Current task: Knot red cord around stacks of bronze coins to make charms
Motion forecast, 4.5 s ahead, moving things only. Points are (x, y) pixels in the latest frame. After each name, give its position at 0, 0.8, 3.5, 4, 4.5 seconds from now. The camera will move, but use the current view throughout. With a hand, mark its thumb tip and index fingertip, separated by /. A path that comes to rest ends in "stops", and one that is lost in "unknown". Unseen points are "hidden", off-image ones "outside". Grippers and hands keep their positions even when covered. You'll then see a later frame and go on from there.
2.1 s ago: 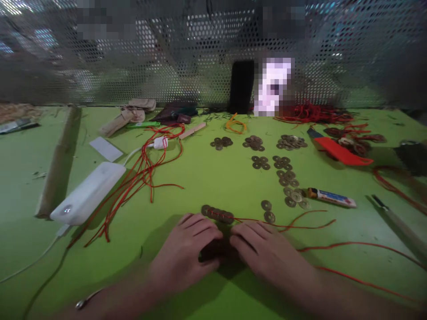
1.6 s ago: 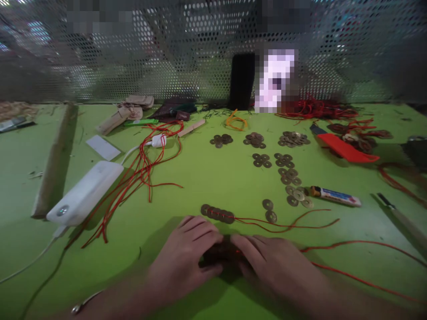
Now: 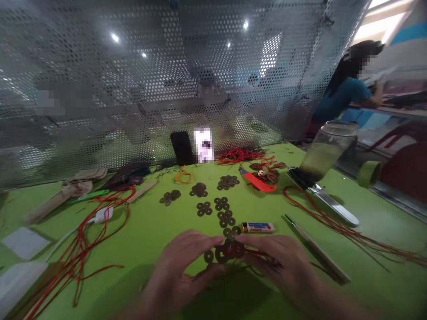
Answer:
bronze coin charm on red cord: (230, 252) (225, 269) hidden hidden hidden
left hand: (225, 267)/(227, 241) (227, 271)/(230, 260) (113, 198)/(111, 197) (106, 195)/(107, 194) (105, 193)/(104, 193)
right hand: (246, 255)/(239, 243) (239, 270)/(230, 256) unknown

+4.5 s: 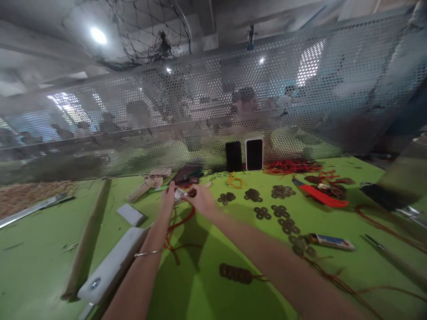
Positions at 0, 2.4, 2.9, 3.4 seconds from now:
right hand: (181, 196)/(184, 192) (164, 218)/(156, 209) (181, 197)/(183, 194) (210, 198)/(208, 195)

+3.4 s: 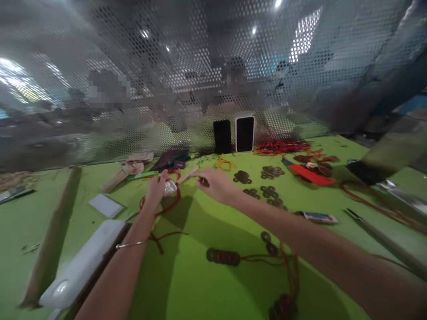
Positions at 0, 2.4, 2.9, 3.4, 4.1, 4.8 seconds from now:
bronze coin charm on red cord: (283, 308) (239, 305) (242, 303) outside (260, 295) (264, 281)
left hand: (169, 176)/(166, 178) outside outside (323, 240)/(322, 247) (267, 212)/(267, 218) (262, 212)/(265, 216)

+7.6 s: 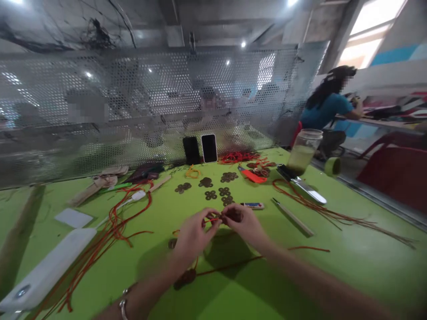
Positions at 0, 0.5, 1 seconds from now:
single bronze coin: (221, 216) (218, 239) (217, 239)
left hand: (222, 222)/(221, 217) (221, 237)/(215, 240) (219, 239)/(214, 242)
right hand: (219, 219)/(221, 216) (221, 239)/(224, 228) (219, 242)/(218, 239)

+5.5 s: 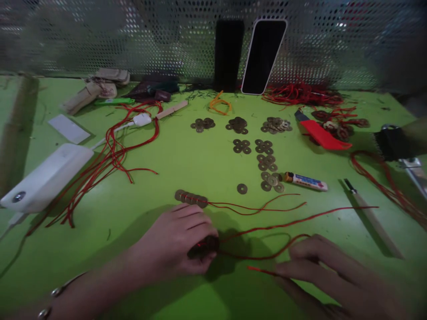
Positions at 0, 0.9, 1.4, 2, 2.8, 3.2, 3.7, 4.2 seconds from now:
left hand: (211, 247)/(218, 240) (210, 250)/(217, 241) (205, 246)/(215, 237) (204, 249)/(217, 241) (200, 246)/(212, 243) (203, 247)/(210, 244) stops
right hand: (277, 269)/(268, 271) (240, 248)/(234, 258) (239, 243)/(232, 250) (235, 245)/(223, 247) (225, 236)/(220, 248) (218, 238)/(213, 244) (218, 239)/(214, 247) (219, 240)/(216, 248)

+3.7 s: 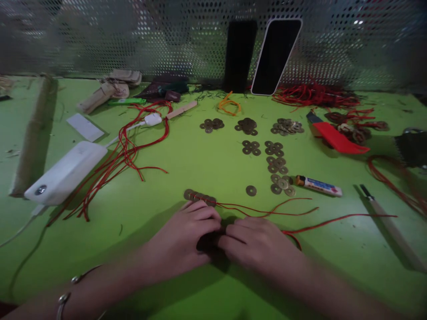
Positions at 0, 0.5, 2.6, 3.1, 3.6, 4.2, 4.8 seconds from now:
bronze coin charm on red cord: (209, 242) (210, 243) (214, 250) (214, 248) (214, 247) (218, 246) (226, 246)
left hand: (212, 244)/(220, 243) (213, 246)/(219, 243) (217, 257)/(224, 244) (214, 254)/(221, 246) (216, 254)/(227, 243) (217, 252)/(224, 242) (226, 255)/(227, 239)

